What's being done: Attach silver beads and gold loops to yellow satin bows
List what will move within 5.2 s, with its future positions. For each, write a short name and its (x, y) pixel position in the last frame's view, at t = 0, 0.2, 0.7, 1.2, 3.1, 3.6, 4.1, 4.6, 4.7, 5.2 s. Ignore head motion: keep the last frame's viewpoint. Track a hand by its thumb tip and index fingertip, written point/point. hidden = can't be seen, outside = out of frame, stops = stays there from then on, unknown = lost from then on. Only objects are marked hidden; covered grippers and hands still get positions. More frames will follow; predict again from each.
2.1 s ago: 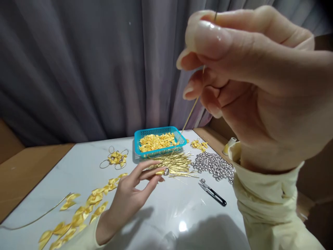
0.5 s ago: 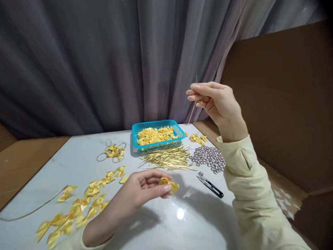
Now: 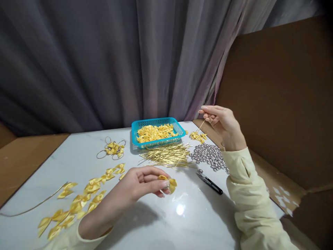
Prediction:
needle with gold cord: (204, 117) (198, 123) (195, 125) (187, 143) (196, 132) (195, 128) (201, 133) (190, 181) (182, 181) (179, 182)
left hand: (170, 181)/(169, 181) (169, 179)/(170, 182) (170, 182)/(167, 180) (169, 183)/(165, 178) (170, 179)/(169, 186) (169, 183)/(170, 191) (168, 181)/(167, 185) (170, 185)/(169, 189) stops
right hand: (203, 110)/(203, 109) (197, 117)/(197, 116) (197, 123)/(197, 123) (190, 150)/(187, 149) (202, 132)/(197, 132) (199, 130)/(194, 127) (203, 133)/(206, 134) (200, 184)/(195, 192) (196, 184)/(193, 193) (199, 189)/(201, 198)

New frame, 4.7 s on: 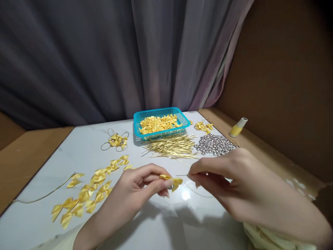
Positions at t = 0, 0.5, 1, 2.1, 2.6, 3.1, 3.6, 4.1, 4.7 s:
yellow satin bow with silver bead: (173, 182) (174, 181) (174, 181) (174, 183) (175, 189) (174, 191) (173, 192) (173, 194) (172, 200)
needle with gold cord: (185, 176) (182, 176) (181, 175) (207, 148) (200, 155) (178, 176) (177, 177) (177, 179) (175, 181)
left hand: (172, 180)/(171, 184) (172, 179)/(171, 182) (172, 178)/(170, 182) (172, 178)/(170, 183) (172, 178)/(172, 187) (173, 178)/(174, 190) (172, 178)/(173, 190) (172, 180)/(173, 193) (171, 184)/(171, 201)
right hand: (202, 180)/(198, 190) (205, 185)/(208, 196) (208, 181)/(200, 191) (211, 149)/(212, 159) (209, 156)/(207, 163) (193, 168)/(187, 180) (192, 167)/(186, 181) (190, 167)/(183, 182) (179, 170)/(178, 181)

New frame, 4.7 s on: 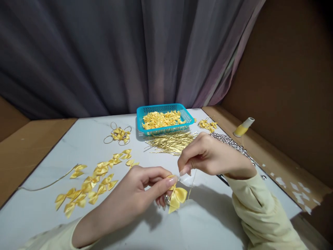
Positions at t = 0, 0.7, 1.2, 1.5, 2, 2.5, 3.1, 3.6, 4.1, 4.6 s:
yellow satin bow with silver bead: (177, 197) (171, 201) (170, 200) (170, 195) (168, 194) (166, 192) (163, 182) (162, 182) (159, 168) (165, 171)
needle with gold cord: (180, 177) (173, 181) (171, 180) (170, 175) (166, 175) (164, 172) (160, 166) (160, 169) (186, 155) (168, 137)
left hand: (176, 180)/(175, 197) (171, 182)/(170, 201) (168, 183)/(171, 198) (166, 179)/(169, 193) (163, 182)/(166, 194) (159, 177)/(162, 195) (158, 171)/(161, 181) (158, 170)/(163, 178) (156, 158)/(157, 166) (162, 160)/(163, 169)
right hand: (185, 166)/(183, 178) (172, 173)/(178, 181) (172, 175)/(174, 186) (170, 173)/(175, 176) (163, 172)/(173, 176) (165, 169)/(170, 176) (167, 168)/(165, 176) (169, 181)/(172, 196) (194, 158)/(183, 139) (167, 139)/(173, 122)

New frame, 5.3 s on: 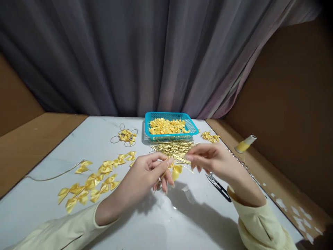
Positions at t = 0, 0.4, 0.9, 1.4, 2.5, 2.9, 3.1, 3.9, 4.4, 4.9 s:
yellow satin bow with silver bead: (175, 170) (175, 171) (179, 182) (179, 184) (177, 179) (176, 179) (176, 178) (174, 172) stops
needle with gold cord: (185, 158) (174, 159) (178, 163) (181, 166) (178, 164) (177, 165) (176, 165) (174, 164) (174, 165) (174, 167)
left hand: (176, 160)/(172, 171) (176, 161)/(174, 171) (180, 170)/(177, 183) (180, 173)/(177, 183) (177, 168)/(175, 180) (177, 169)/(175, 183) (177, 168)/(176, 179) (175, 162)/(176, 173) (175, 162)/(174, 176) (175, 161)/(173, 170)
right hand: (185, 159)/(185, 161) (182, 161)/(173, 158) (184, 162)/(176, 147) (189, 169)/(181, 156) (191, 176)/(178, 169) (192, 182)/(176, 170) (191, 184)/(175, 169) (187, 182)/(171, 170) (185, 178)/(172, 170) (188, 176)/(175, 177)

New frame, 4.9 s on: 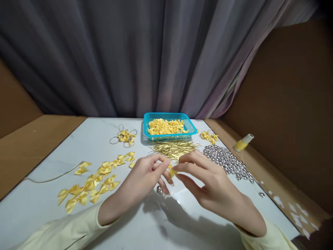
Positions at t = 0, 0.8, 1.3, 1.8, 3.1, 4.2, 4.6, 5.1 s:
yellow satin bow with silver bead: (171, 171) (172, 168) (173, 168) (174, 168) (175, 166) (177, 168) (178, 172) (173, 165)
needle with gold cord: (173, 167) (177, 155) (180, 149) (175, 161) (173, 175) (172, 178) (172, 183) (160, 189)
left hand: (174, 161)/(172, 170) (173, 159)/(170, 169) (174, 158)/(170, 167) (177, 159)/(173, 167) (176, 156)/(174, 166) (178, 160)/(177, 170) (179, 163)/(178, 174) (174, 158)/(174, 168)
right hand: (186, 175)/(174, 176) (180, 155)/(177, 159) (182, 150)/(182, 150) (178, 158)/(173, 169) (179, 178)/(175, 180) (173, 176)/(172, 182) (173, 178)/(174, 186) (164, 191)/(167, 204)

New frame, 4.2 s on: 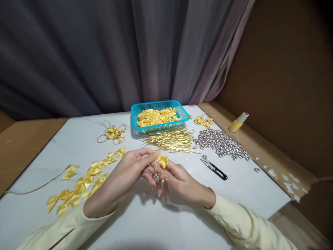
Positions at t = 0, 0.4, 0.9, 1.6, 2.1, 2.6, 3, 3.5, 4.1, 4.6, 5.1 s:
yellow satin bow with silver bead: (162, 162) (163, 167) (153, 162) (130, 164) (143, 166) (158, 160) (144, 133) (160, 137) (168, 141) (165, 137) (163, 140)
needle with gold cord: (159, 174) (159, 178) (149, 185) (167, 173) (175, 162) (178, 148) (143, 152) (153, 160) (162, 161) stops
left hand: (163, 154)/(162, 165) (164, 157)/(164, 168) (154, 153)/(154, 165) (129, 152)/(135, 161) (138, 153)/(143, 169) (153, 152)/(155, 163) (138, 125)/(140, 137) (159, 135)/(162, 143) (163, 138)/(165, 147) (168, 136)/(168, 136) (167, 139)/(168, 137)
right hand: (159, 172)/(159, 177) (160, 172)/(162, 181) (153, 186)/(158, 199) (170, 171)/(171, 177) (177, 163)/(176, 161) (170, 134)/(165, 150) (185, 146)/(181, 143) (164, 129)/(161, 147) (167, 145)/(168, 145) (170, 141)/(171, 144) (171, 135)/(176, 152)

